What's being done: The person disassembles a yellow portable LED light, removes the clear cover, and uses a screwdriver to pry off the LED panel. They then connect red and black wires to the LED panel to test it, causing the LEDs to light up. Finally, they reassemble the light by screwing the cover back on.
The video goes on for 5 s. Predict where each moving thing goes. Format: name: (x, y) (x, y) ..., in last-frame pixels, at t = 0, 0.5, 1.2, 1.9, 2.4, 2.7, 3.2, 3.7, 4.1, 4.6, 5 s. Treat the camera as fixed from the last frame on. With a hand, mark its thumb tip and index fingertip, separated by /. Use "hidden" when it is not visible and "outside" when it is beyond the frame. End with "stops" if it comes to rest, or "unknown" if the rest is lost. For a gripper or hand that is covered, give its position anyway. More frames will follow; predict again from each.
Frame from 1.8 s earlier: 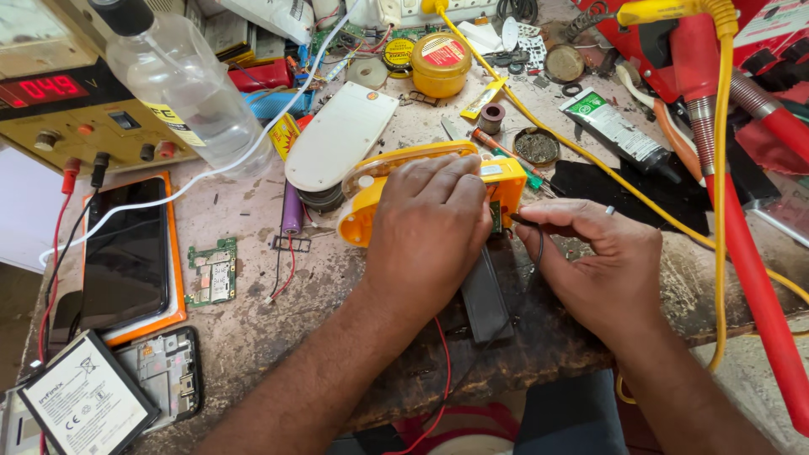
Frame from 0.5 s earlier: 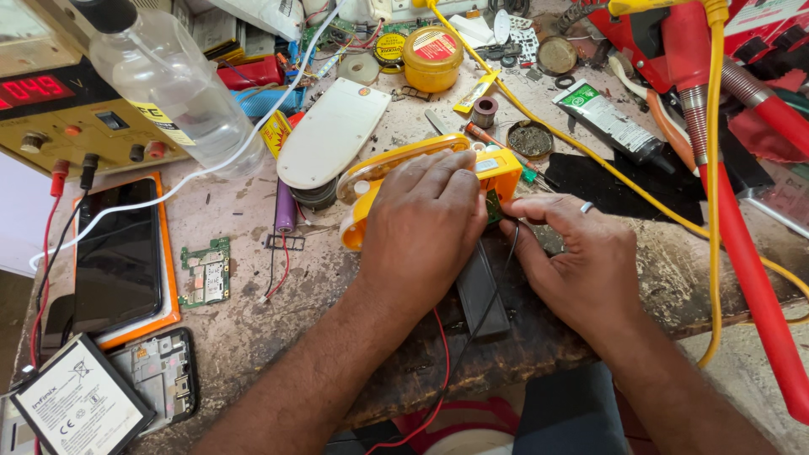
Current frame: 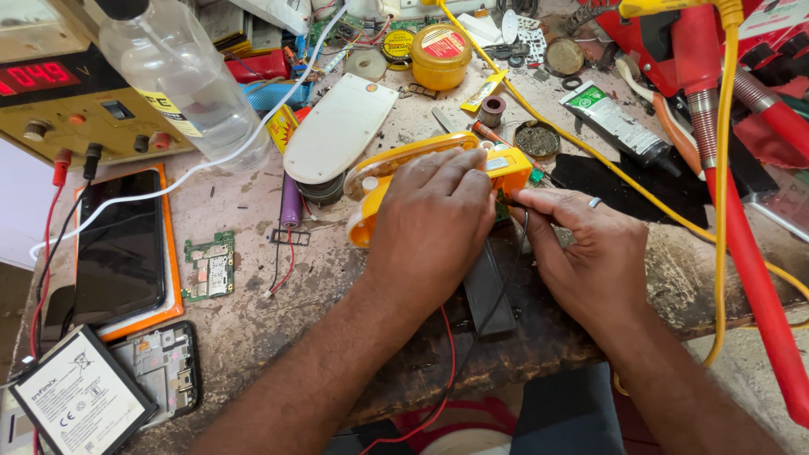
yellow folding LED lamp: (437, 179) (403, 201) (359, 213) (399, 241) (389, 241) (395, 238) (407, 234) (410, 231) (408, 217) (422, 196) (413, 190)
black test lead wire: (502, 293) (446, 282) (405, 304) (444, 330) (442, 332) (447, 326) (456, 313) (459, 313) (454, 300) (462, 272) (452, 265)
red test lead wire: (453, 367) (413, 330) (367, 358) (413, 388) (403, 393) (409, 383) (419, 369) (424, 367) (419, 350) (432, 315) (422, 306)
left hand: (490, 199)/(479, 172) (443, 211)/(437, 188) (401, 228)/(396, 204) (440, 255)/(434, 231) (431, 257)/(426, 231) (435, 254)/(430, 231) (445, 248)/(439, 225) (450, 245)/(444, 224) (447, 231)/(439, 214) (458, 210)/(451, 193) (448, 202)/(441, 186)
right hand: (526, 209)/(523, 189) (460, 220)/(458, 212) (428, 244)/(424, 236) (462, 268)/(462, 261) (461, 266)/(456, 253) (463, 262)/(458, 250) (472, 258)/(468, 245) (476, 254)/(473, 241) (468, 240)/(468, 230) (479, 220)/(476, 209) (467, 213)/(465, 202)

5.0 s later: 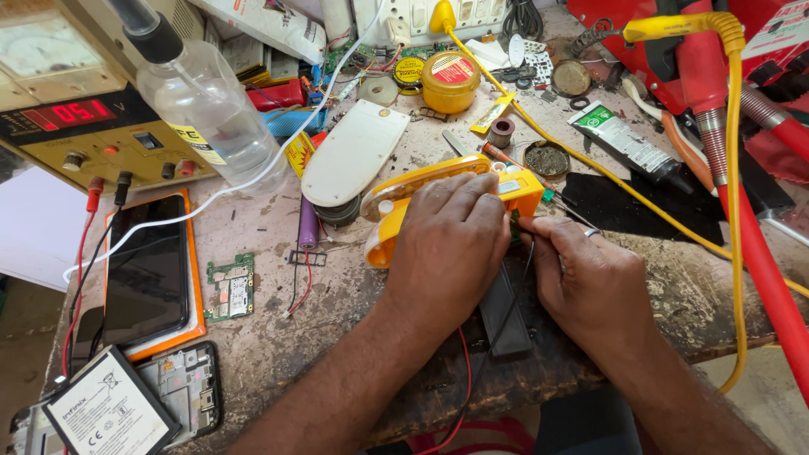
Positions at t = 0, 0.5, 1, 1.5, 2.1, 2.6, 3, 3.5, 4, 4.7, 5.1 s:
yellow folding LED lamp: (453, 202) (424, 189) (403, 178) (416, 181) (450, 197) (485, 208) (495, 204) (511, 209) (509, 215) (532, 222) (539, 236)
black test lead wire: (511, 312) (484, 301) (465, 293) (506, 303) hidden hidden hidden hidden hidden hidden hidden
red test lead wire: (469, 379) (439, 368) (413, 358) (434, 361) (382, 413) hidden hidden hidden hidden hidden hidden
black rectangular battery: (504, 311) (504, 311) (504, 311) (504, 311) (504, 311) (524, 307) (524, 265) (529, 276) (541, 330) (559, 337) (559, 337)
left hand: (506, 219)/(494, 196) (478, 209)/(467, 189) (457, 199)/(447, 174) (476, 190)/(462, 178) (447, 317)/(446, 311) (581, 312)/(491, 285) (573, 272)/(545, 235) (559, 274)/(529, 259) (609, 328)/(520, 281) (536, 240)/(517, 192) (541, 237)/(516, 214)
right hand: (531, 235)/(530, 219) (505, 222)/(503, 207) (487, 214)/(488, 197) (525, 224)/(523, 204) (577, 262)/(571, 239) (583, 286)/(582, 264) (585, 268)/(577, 247) (587, 277)/(582, 252) (589, 285)/(585, 248) (578, 268)/(597, 261) (562, 349)/(584, 300)

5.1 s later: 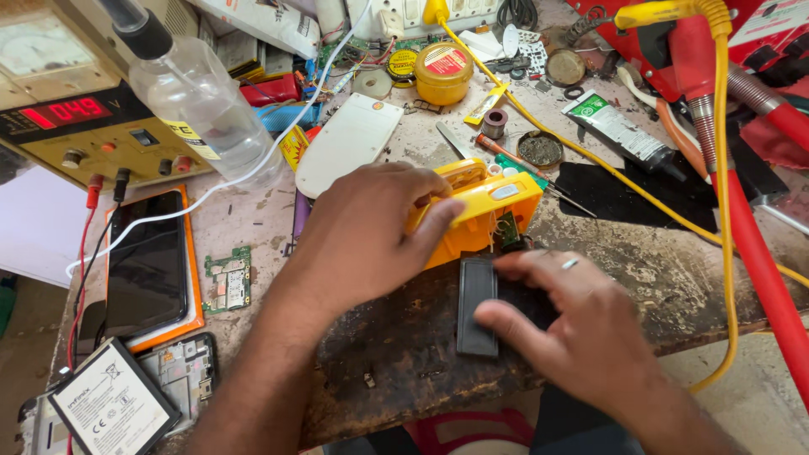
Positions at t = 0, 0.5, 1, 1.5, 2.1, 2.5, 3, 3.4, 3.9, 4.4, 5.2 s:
yellow folding LED lamp: (458, 212) (457, 222) (473, 244) (508, 229) (542, 226) (548, 228) (527, 242) (511, 232) (530, 230) (527, 224) (512, 215)
green-handled screwdriver: (544, 185) (544, 185) (544, 185) (544, 185) (544, 185) (544, 185) (544, 185) (544, 185) (544, 185) (531, 150) (626, 69)
black rectangular battery: (477, 307) (477, 307) (531, 284) hidden hidden hidden hidden hidden hidden hidden hidden
left hand: (456, 212)/(440, 193) (429, 198)/(413, 188) (453, 229)/(438, 182) (493, 238)/(450, 200) (483, 238)/(469, 209) (457, 230)/(465, 212) (426, 216)/(446, 220) (415, 198)/(439, 179) (444, 200)/(457, 172) (453, 175)/(460, 144) (409, 129)/(433, 123)
right hand: (484, 316)/(506, 271) (434, 352)/(490, 195) (517, 312)/(549, 236) (509, 276)/(542, 212) (586, 251)/(576, 218) (655, 196)/(632, 191) (677, 184)/(612, 196) (624, 180)/(581, 194) (601, 183)/(605, 173) (532, 162)/(529, 130) (647, 71)/(652, 39)

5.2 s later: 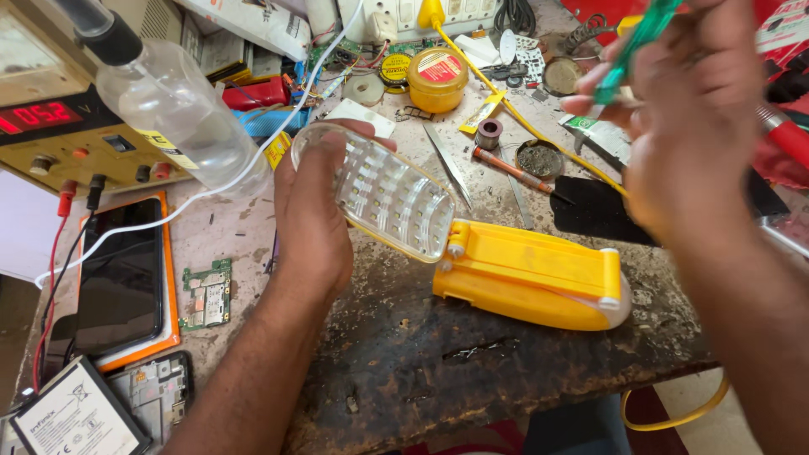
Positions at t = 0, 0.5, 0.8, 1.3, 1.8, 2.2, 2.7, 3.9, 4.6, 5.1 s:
yellow folding LED lamp: (468, 249) (463, 267) (450, 298) (407, 272) (452, 236) (461, 233) (462, 223) stops
green-handled screwdriver: (619, 70) (600, 278) (589, 310) (539, 254) (586, 217) (522, 85) (520, 117) (508, 128) (504, 130) (503, 124)
left hand: (329, 137)/(366, 131) (356, 157)/(376, 150) (341, 247)/(371, 210) (300, 226)/(330, 189) (366, 145)/(369, 121) (368, 146)/(366, 106) (398, 166)/(411, 132) (452, 247)/(435, 167) stops
right hand: (641, 67)/(649, 23) (550, 361)/(550, 246) (548, 385)/(533, 274) (516, 332)/(492, 236) (547, 275)/(537, 182) (510, 73)/(505, 52) (508, 117)/(545, 51) (541, 104)/(545, 65) (539, 92)/(543, 65) (539, 99)/(540, 41)

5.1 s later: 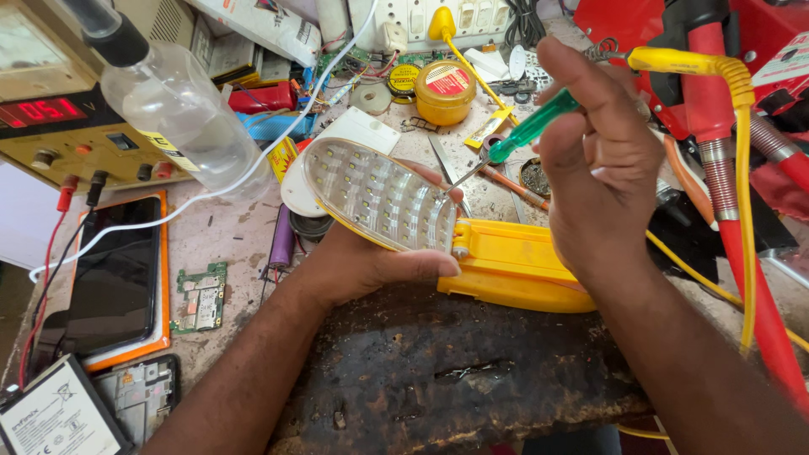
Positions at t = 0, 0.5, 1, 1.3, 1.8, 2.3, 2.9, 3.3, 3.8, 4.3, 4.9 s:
green-handled screwdriver: (511, 144) (504, 147) (503, 149) (503, 157) (497, 150) (502, 148) (491, 199) (494, 175) (524, 126) (497, 185) (490, 200)
left hand: (449, 272)/(434, 182) (441, 275)/(432, 181) (433, 287)/(435, 173) (438, 281)/(434, 181) (439, 281)/(433, 181) (440, 283)/(434, 184) (439, 281)/(431, 180) (437, 281)/(433, 176) (417, 268)/(421, 167) (409, 279)/(419, 173) (398, 278)/(418, 175)
right hand: (551, 119)/(556, 57) (550, 116)/(552, 70) (539, 122)/(547, 79) (537, 121)/(545, 81) (524, 145)/(542, 85) (517, 147)/(554, 66) (450, 214)/(444, 197) (475, 187)/(483, 177) (514, 145)/(494, 117) (498, 193)/(510, 112) (487, 205)/(503, 150)

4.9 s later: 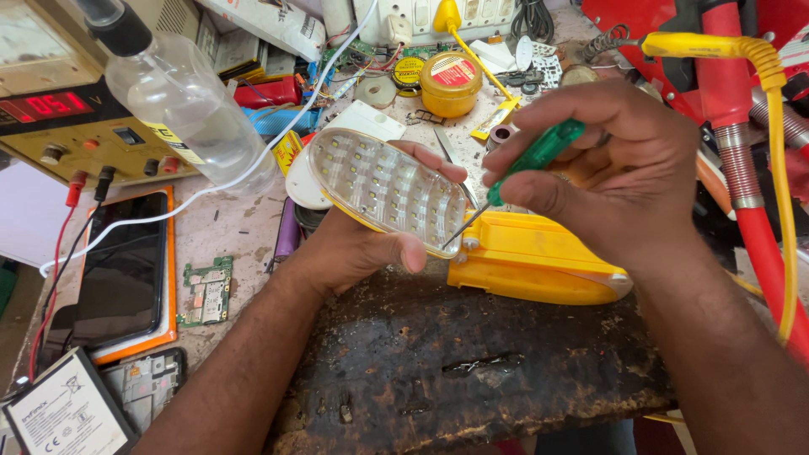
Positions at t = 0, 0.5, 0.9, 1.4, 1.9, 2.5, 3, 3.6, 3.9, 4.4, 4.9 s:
yellow folding LED lamp: (470, 236) (463, 248) (463, 251) (472, 250) (473, 249) (476, 251) (476, 254) (476, 249) (473, 244) (471, 243) (468, 252)
green-handled screwdriver: (513, 178) (524, 213) (520, 229) (526, 207) (519, 217) (527, 226) (527, 240) (535, 206) (532, 197) (505, 236) (481, 256)
left hand: (417, 261)/(434, 159) (412, 269)/(430, 166) (404, 269)/(426, 166) (429, 277)/(436, 169) (436, 273)/(437, 170) (446, 292)/(441, 170) (445, 294)/(443, 173) (453, 276)/(444, 169) (449, 264)/(440, 162) (450, 265)/(442, 159) (444, 289)/(441, 164)
right hand: (511, 184)/(528, 124) (555, 209)/(570, 145) (563, 222)/(565, 156) (604, 197)/(578, 145) (575, 196)/(577, 141) (585, 219)/(586, 167) (563, 255)/(579, 188) (541, 212)/(585, 101) (562, 197)/(576, 94) (470, 251)/(461, 220) (454, 262)/(460, 244)

